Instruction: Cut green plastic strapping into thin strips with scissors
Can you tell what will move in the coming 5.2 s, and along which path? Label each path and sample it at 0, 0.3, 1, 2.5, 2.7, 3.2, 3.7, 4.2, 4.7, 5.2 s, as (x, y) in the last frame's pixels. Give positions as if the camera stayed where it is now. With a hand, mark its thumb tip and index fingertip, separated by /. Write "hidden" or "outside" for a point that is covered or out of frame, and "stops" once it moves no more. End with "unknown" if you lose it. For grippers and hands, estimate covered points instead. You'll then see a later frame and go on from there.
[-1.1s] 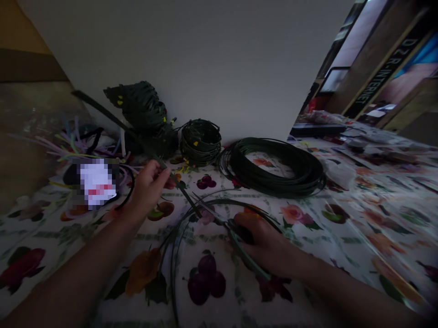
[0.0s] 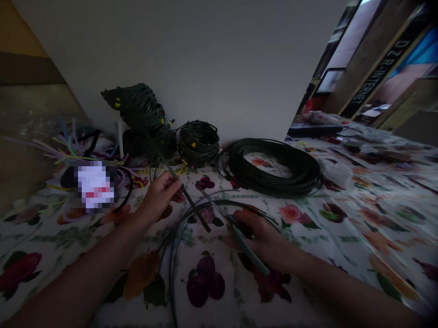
scissors with gray-green handles: (228, 220) (228, 220) (226, 221) (215, 247) stops
wide green plastic strap: (168, 168) (169, 168) (124, 141) (150, 181) stops
bunch of thin green strips: (185, 217) (185, 217) (185, 217) (185, 217) (191, 209) (187, 215) (189, 208) (189, 206) (173, 193) (182, 187)
left hand: (184, 180)/(178, 185) (186, 181)/(180, 185) (147, 162)/(141, 168) (198, 212)/(190, 206) (196, 205)/(190, 206) (180, 181)/(178, 192) (197, 206)/(187, 205) (192, 208)/(188, 212) (174, 195)/(169, 198) (184, 186)/(182, 189)
right hand: (227, 238)/(239, 236) (227, 239)/(239, 236) (227, 241)/(238, 239) (235, 272)/(240, 256) (237, 270)/(240, 257) (237, 269)/(239, 256) (237, 271)/(240, 256) (235, 271)/(235, 256) stops

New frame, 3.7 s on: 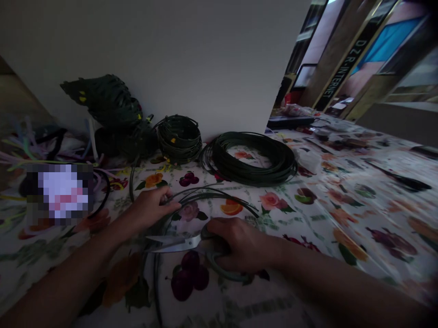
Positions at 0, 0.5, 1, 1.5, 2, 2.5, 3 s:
scissors with gray-green handles: (198, 240) (199, 241) (198, 240) (197, 242) (198, 242) (198, 240) (203, 223)
wide green plastic strap: (131, 191) (131, 191) (131, 191) (131, 191) (131, 191) (132, 181) (147, 147)
bunch of thin green strips: (171, 205) (170, 204) (152, 192) (159, 185) (152, 191) (158, 190) (158, 190)
left hand: (180, 203)/(170, 202) (175, 205)/(171, 210) (156, 193)/(151, 197) (166, 183)/(164, 187) (157, 191)/(152, 193) (146, 178)/(143, 181) (157, 172)/(151, 179)
right hand: (220, 260)/(221, 246) (218, 261)/(218, 246) (219, 259)/(218, 246) (220, 259)/(217, 245) (219, 259)/(217, 246) (220, 259)/(217, 245) (210, 244)/(220, 234)

